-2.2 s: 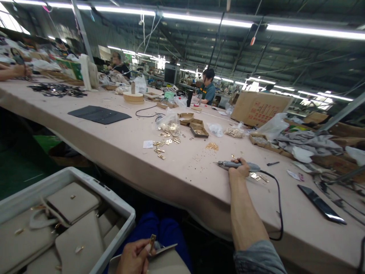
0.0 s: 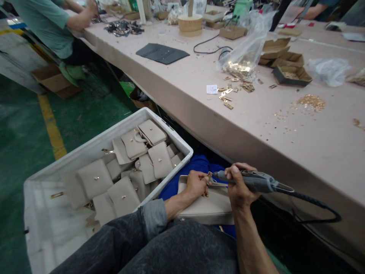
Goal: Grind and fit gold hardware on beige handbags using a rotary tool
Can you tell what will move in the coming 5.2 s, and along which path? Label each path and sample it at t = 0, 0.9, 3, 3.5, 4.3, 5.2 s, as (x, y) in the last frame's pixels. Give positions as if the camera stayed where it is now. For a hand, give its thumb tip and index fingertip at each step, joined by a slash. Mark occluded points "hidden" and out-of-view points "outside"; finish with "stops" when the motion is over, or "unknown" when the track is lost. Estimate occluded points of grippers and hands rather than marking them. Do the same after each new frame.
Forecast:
grey corded rotary tool: (246, 180) (235, 180) hidden (363, 139) outside outside
beige handbag with gold clasp: (208, 202) hidden (217, 190) stops
right hand: (234, 168)/(239, 167) (220, 172)/(222, 178) unknown

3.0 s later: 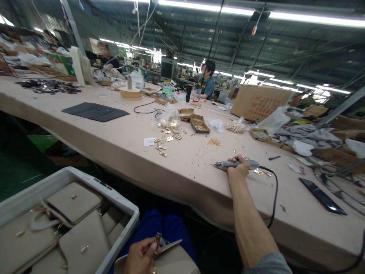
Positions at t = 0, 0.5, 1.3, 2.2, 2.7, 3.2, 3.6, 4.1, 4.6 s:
beige handbag with gold clasp: (165, 261) (166, 263) (165, 265) (165, 266) (165, 267) (165, 268) (164, 271) stops

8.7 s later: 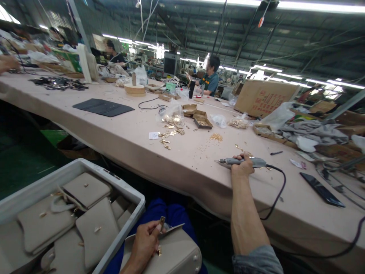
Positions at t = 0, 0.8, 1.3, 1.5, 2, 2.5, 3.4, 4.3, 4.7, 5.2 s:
grey corded rotary tool: (242, 162) (253, 162) (254, 162) (253, 162) (253, 162) (253, 162) (254, 162) (254, 163) (254, 163) (257, 167)
beige handbag with gold clasp: (168, 250) (170, 240) (171, 239) (171, 239) (171, 239) (171, 240) (172, 238) (171, 238) (171, 239) (173, 235)
left hand: (165, 221)/(165, 230) (165, 219)/(165, 227) (165, 219)/(164, 225) (166, 220)/(165, 226) (166, 220)/(165, 225) (166, 220)/(165, 227) (167, 219)/(165, 227) (166, 219)/(165, 228) (166, 219)/(165, 227) (163, 218)/(164, 222)
right hand: (248, 150)/(248, 158) (255, 155)/(259, 160) (255, 155)/(260, 160) stops

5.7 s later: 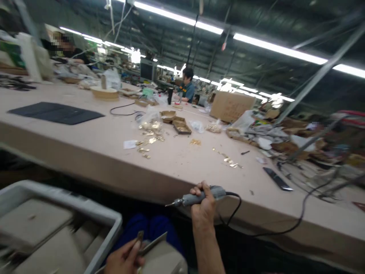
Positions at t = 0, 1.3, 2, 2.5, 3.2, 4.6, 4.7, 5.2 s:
grey corded rotary tool: (201, 196) (175, 218) (176, 217) (177, 217) (178, 218) (176, 219) (176, 219) (172, 221)
beige handbag with gold clasp: (155, 259) outside stops
left hand: (147, 234)/(146, 236) (142, 247)/(150, 241) (143, 245)/(150, 241) (145, 247)/(151, 241) (144, 245)/(148, 245) (146, 244)/(151, 241) stops
right hand: (207, 180)/(209, 186) (169, 204)/(174, 207) (171, 203)/(175, 207) (171, 204)/(176, 208) (172, 203)/(178, 207) (170, 205)/(174, 209) (170, 205)/(174, 209) (166, 206)/(169, 210)

